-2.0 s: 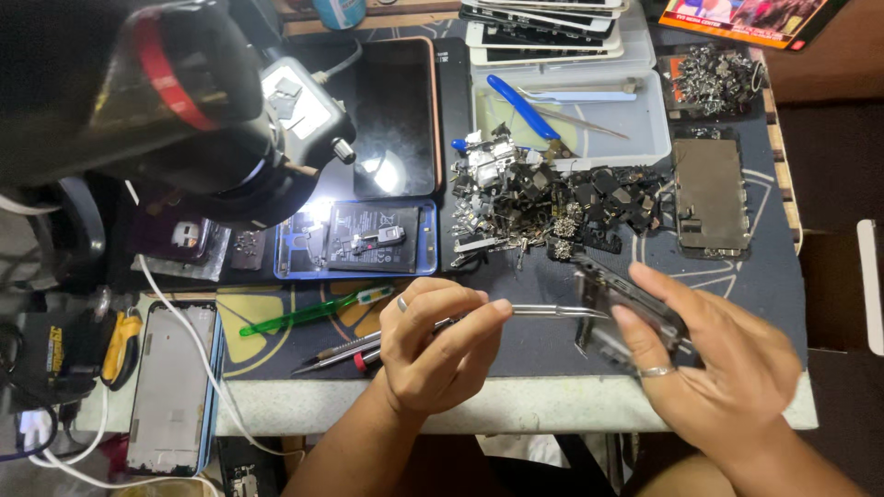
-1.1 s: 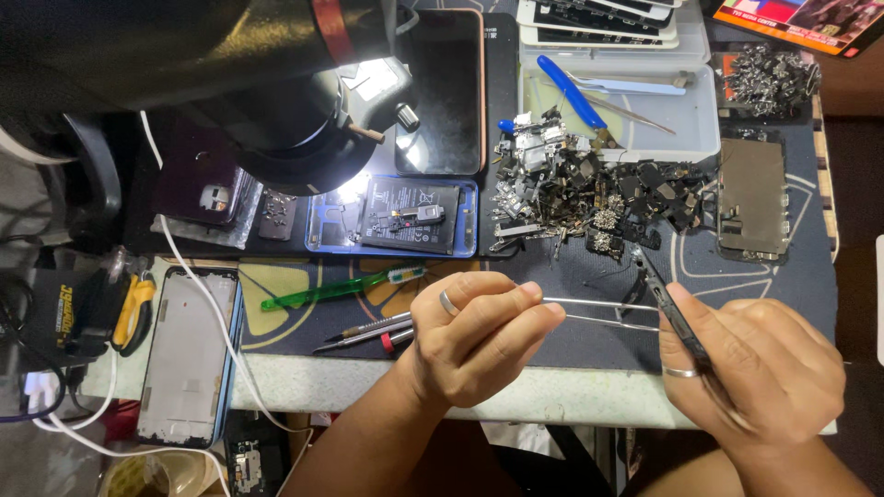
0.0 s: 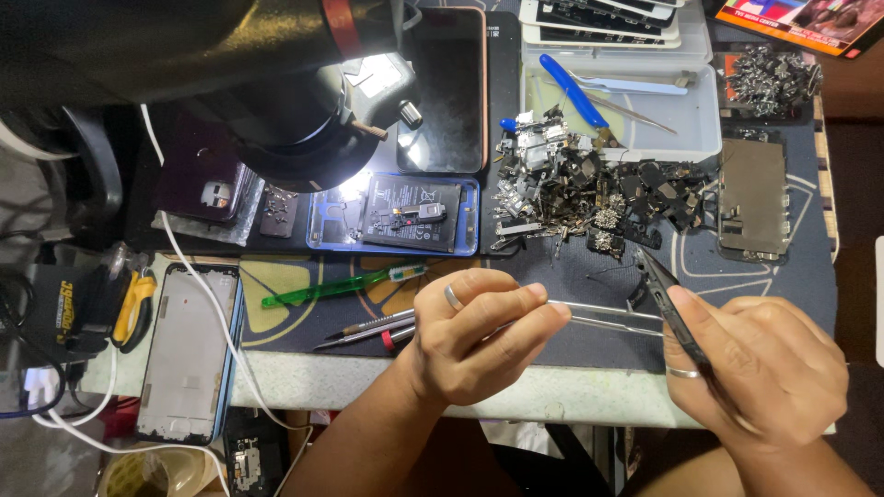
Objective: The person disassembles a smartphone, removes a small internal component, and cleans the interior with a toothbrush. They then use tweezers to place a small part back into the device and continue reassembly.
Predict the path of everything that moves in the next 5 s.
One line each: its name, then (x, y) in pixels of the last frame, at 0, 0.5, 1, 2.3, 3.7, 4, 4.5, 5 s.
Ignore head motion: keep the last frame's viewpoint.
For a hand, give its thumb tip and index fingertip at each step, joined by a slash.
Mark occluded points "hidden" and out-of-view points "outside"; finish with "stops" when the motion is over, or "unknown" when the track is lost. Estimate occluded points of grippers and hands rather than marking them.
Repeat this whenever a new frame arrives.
opened smartphone frame: (680, 324) (679, 324) (681, 327) (670, 325) (669, 431) (683, 421) (674, 416) (681, 399)
metal tweezers: (587, 315) (587, 318) (582, 323) (479, 194) (408, 324) stops
green toothbrush: (345, 286) (345, 286) (345, 286) (345, 286) (447, 330) (634, 411) (647, 409) (486, 347)
left hand: (549, 305)/(559, 304) (550, 308)/(559, 311) (537, 314)/(554, 312) (452, 216)/(454, 199) (414, 375)/(423, 372) (588, 441)/(614, 417) (597, 437)/(616, 407) (472, 366)/(485, 357)
right hand: (671, 317)/(680, 286) (667, 319)/(679, 287) (672, 324)/(683, 290) (673, 306)/(688, 293) (666, 387)/(662, 362) (679, 390)/(698, 364) (680, 401)/(667, 368) (665, 323)/(657, 328)

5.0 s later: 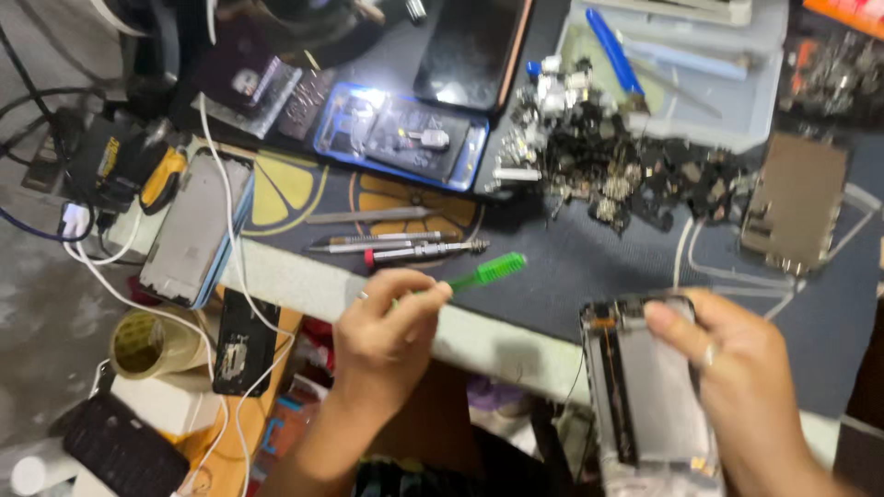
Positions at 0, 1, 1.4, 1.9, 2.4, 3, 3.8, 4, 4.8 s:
opened smartphone frame: (652, 400) (644, 440) (586, 314) (578, 323) (572, 318) (587, 318) stops
green toothbrush: (453, 284) (535, 316) (451, 266) (396, 233) (384, 204) (372, 208) stops
left hand: (434, 298)/(444, 286) (563, 341)/(568, 343) (492, 290)/(501, 303) (405, 258)/(386, 240) (382, 221)/(385, 198) (484, 341)/(508, 323) (476, 344)/(502, 327) (479, 346)/(504, 324) (463, 329)/(480, 319)
right hand: (656, 317)/(648, 323) (605, 345)/(588, 337) (614, 398)/(615, 288) (610, 381)/(604, 301) (567, 376)/(556, 335) (554, 384)/(564, 359) (562, 379)/(569, 362) (564, 378)/(569, 359) (555, 378)/(564, 354)

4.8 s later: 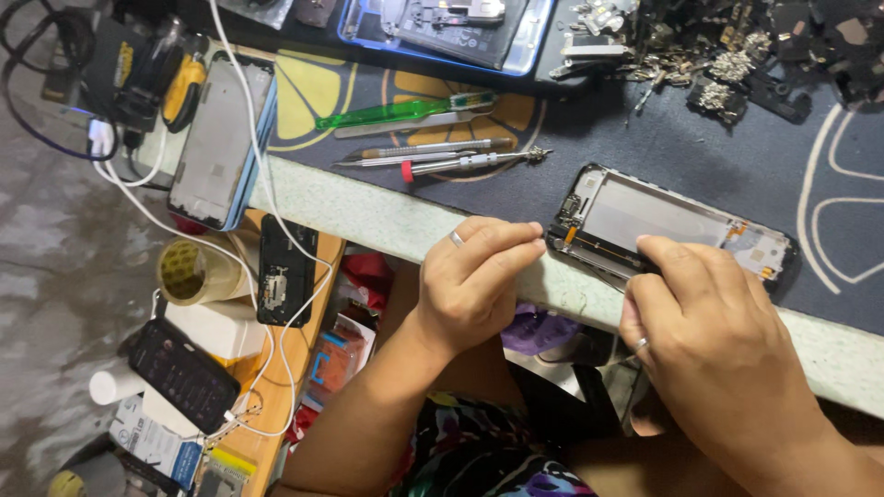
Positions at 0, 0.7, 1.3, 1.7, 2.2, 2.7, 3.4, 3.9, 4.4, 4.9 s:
left hand: (515, 253)/(537, 239) (542, 268)/(569, 248) (539, 266)/(570, 247) (541, 270)/(569, 248) (540, 269)/(568, 247) (543, 269)/(568, 247) (547, 269)/(570, 246) (628, 327)/(647, 280) (557, 295)/(574, 249) (549, 293)/(573, 254)
right hand: (627, 311)/(640, 283) (669, 360)/(691, 328) (704, 341)/(688, 311) (716, 335)/(661, 290) (715, 335)/(663, 290) (716, 351)/(662, 294) (702, 365)/(671, 295) (696, 368)/(662, 291) (693, 354)/(664, 296) (701, 338)/(663, 293)

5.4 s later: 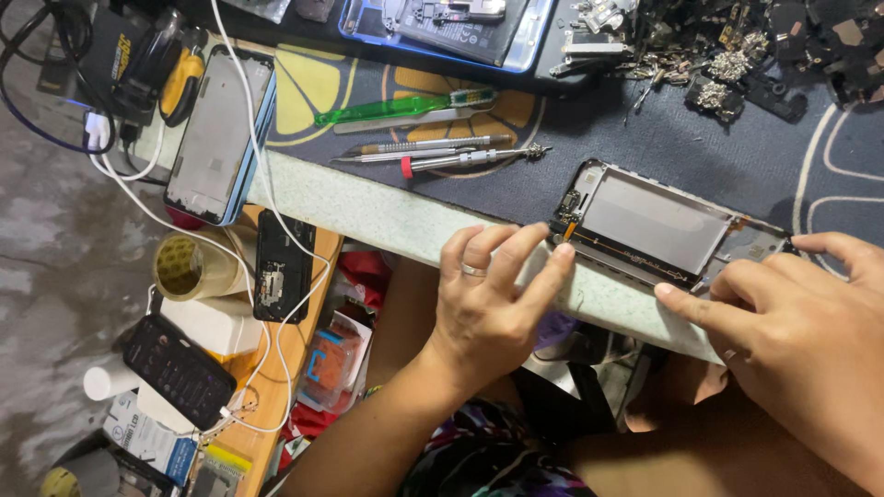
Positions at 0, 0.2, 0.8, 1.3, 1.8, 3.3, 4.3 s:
opened smartphone frame: (668, 233) (670, 235) (665, 236) (606, 239) stops
left hand: (540, 284)/(564, 244) (546, 285)/(566, 246) (557, 274)/(559, 263) (518, 267)/(514, 263) (547, 316)/(580, 279) (583, 328)/(620, 294) (594, 327)/(619, 294)
right hand: (694, 326)/(664, 296) (699, 331)/(662, 299) (731, 344)/(658, 302) (661, 348)/(603, 298) (647, 338)/(603, 298) (661, 335)/(642, 296) (687, 298)/(656, 244)

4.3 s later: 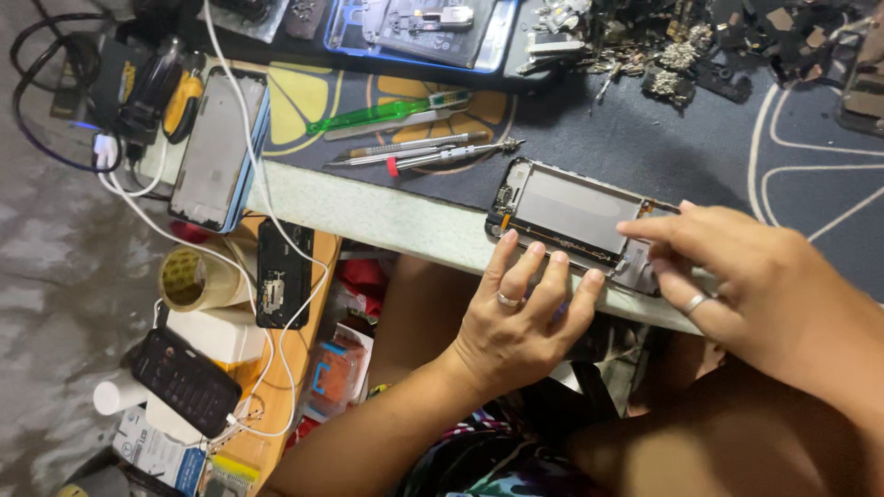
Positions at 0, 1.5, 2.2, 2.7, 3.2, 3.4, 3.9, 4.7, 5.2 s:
opened smartphone frame: (586, 224) (601, 209) (605, 219) (588, 219) (588, 206) (588, 207) (596, 206) stops
small black speaker module: (439, 19) (439, 19) (457, 20) (441, 109) (480, 190) (486, 191) (509, 200) stops
left hand: (577, 307)/(597, 273) (551, 300)/(587, 258) (432, 39)/(459, 3) (436, 127)/(409, 58) (474, 196)/(473, 141) (481, 193)/(479, 145) (507, 192)/(520, 152) (508, 198)/(518, 151) (496, 242)/(498, 209)
right hand: (663, 275)/(631, 226) (625, 294)/(626, 266) (610, 284)/(628, 277) (569, 264)/(578, 195) (510, 254)/(509, 176) (521, 250)/(537, 154) (537, 256)/(539, 171) (538, 255)/(542, 181) (541, 254)/(544, 185)

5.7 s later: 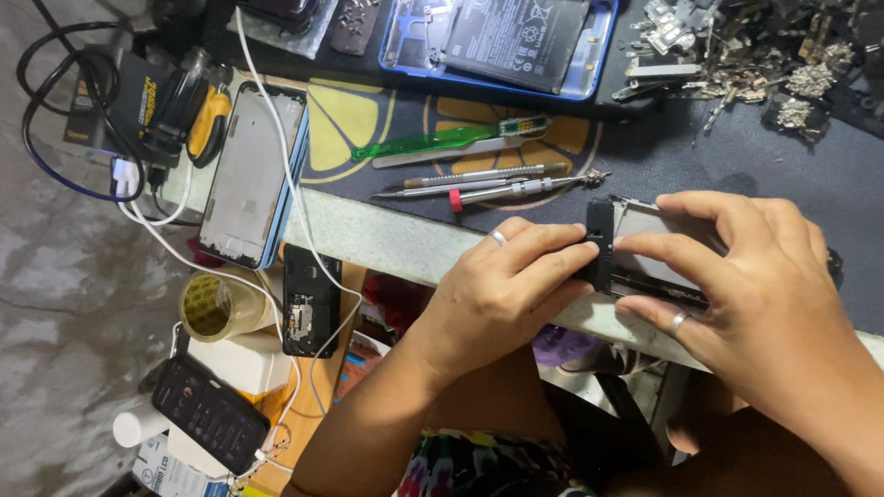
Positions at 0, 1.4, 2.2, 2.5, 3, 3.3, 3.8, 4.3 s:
small black speaker module: (599, 246) (551, 232) (548, 236) (552, 234) (559, 235) (560, 236) (560, 233) (593, 232)
left hand: (582, 291)/(591, 247) (522, 260)/(512, 243) (524, 260)/(513, 243) (530, 261)/(519, 243) (540, 264)/(530, 243) (537, 263)/(530, 243) (548, 271)/(539, 251) (555, 296)/(573, 267)
right hand: (630, 307)/(629, 245) (658, 326)/(603, 285) (650, 324)/(617, 278) stops

